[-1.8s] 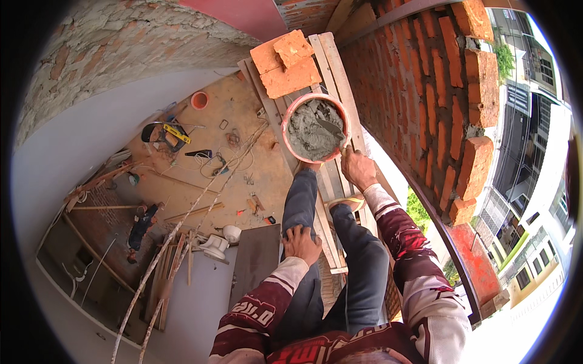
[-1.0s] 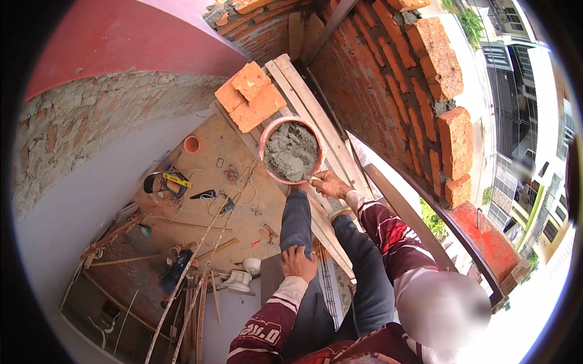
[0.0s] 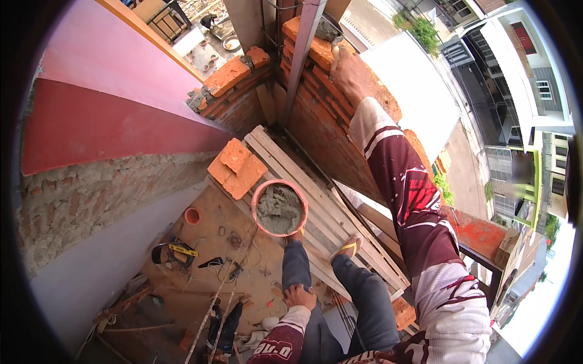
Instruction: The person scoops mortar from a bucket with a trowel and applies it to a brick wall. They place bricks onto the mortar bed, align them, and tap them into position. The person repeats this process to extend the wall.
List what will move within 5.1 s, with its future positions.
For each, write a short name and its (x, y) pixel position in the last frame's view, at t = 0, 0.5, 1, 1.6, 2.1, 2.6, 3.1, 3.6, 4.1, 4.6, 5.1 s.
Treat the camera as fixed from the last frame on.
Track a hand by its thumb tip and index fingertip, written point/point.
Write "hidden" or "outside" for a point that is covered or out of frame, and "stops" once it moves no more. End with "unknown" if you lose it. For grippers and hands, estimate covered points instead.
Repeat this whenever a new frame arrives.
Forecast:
metal trowel with wooden handle: (332, 37) (296, 206) (298, 209) (286, 205) (290, 200) (295, 225) (289, 217) (297, 222) (294, 226) stops
right hand: (333, 53)/(341, 55) (316, 224)/(316, 215) (304, 217)/(306, 211) (302, 217)/(304, 214) (305, 215)/(308, 212) (294, 228)/(299, 230) (310, 228)/(304, 217) (299, 221)/(306, 223) (295, 230)/(300, 232) stops

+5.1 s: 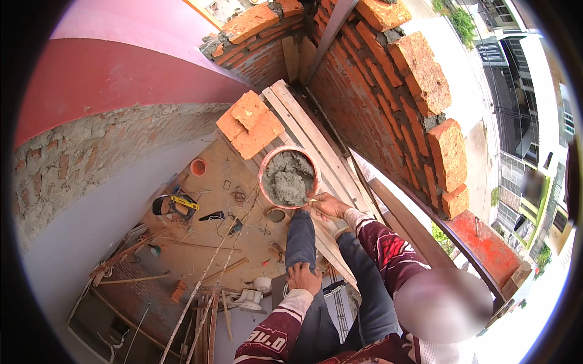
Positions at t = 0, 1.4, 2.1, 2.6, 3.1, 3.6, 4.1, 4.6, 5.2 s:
metal trowel with wooden handle: (304, 198) (413, 32) (430, 50) (485, 48) outside (409, 6) (435, 47) (441, 88) (384, 49)
right hand: (310, 204)/(309, 203) (409, 73)/(420, 59) (434, 103)/(437, 79) (490, 112)/(491, 95) outside/(435, 7) (439, 2)/(450, 20) (469, 66)/(467, 60) (464, 157)/(469, 139) (361, 85)/(375, 77)

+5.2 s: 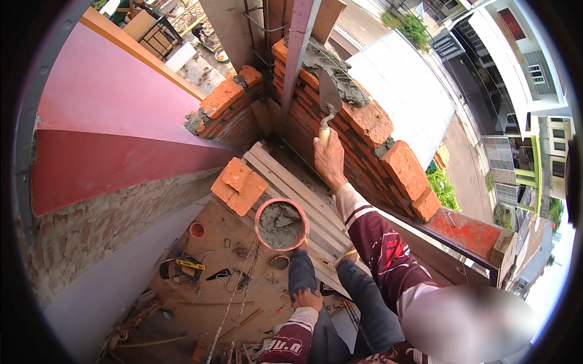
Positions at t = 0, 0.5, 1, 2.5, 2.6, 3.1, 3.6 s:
metal trowel with wooden handle: (329, 103) (302, 217) (280, 222) (296, 244) (297, 238) (293, 237) (283, 243)
left hand: (317, 293)/(309, 291) (321, 292)/(313, 290) (328, 294)/(320, 293) (333, 298)/(325, 297) (331, 296)/(324, 294) stops
right hand: (317, 139)/(326, 128) (323, 236)/(322, 226) (290, 229)/(292, 223) (297, 247)/(300, 248) (303, 246)/(302, 238) (296, 240)/(303, 239) (281, 246)/(285, 249)

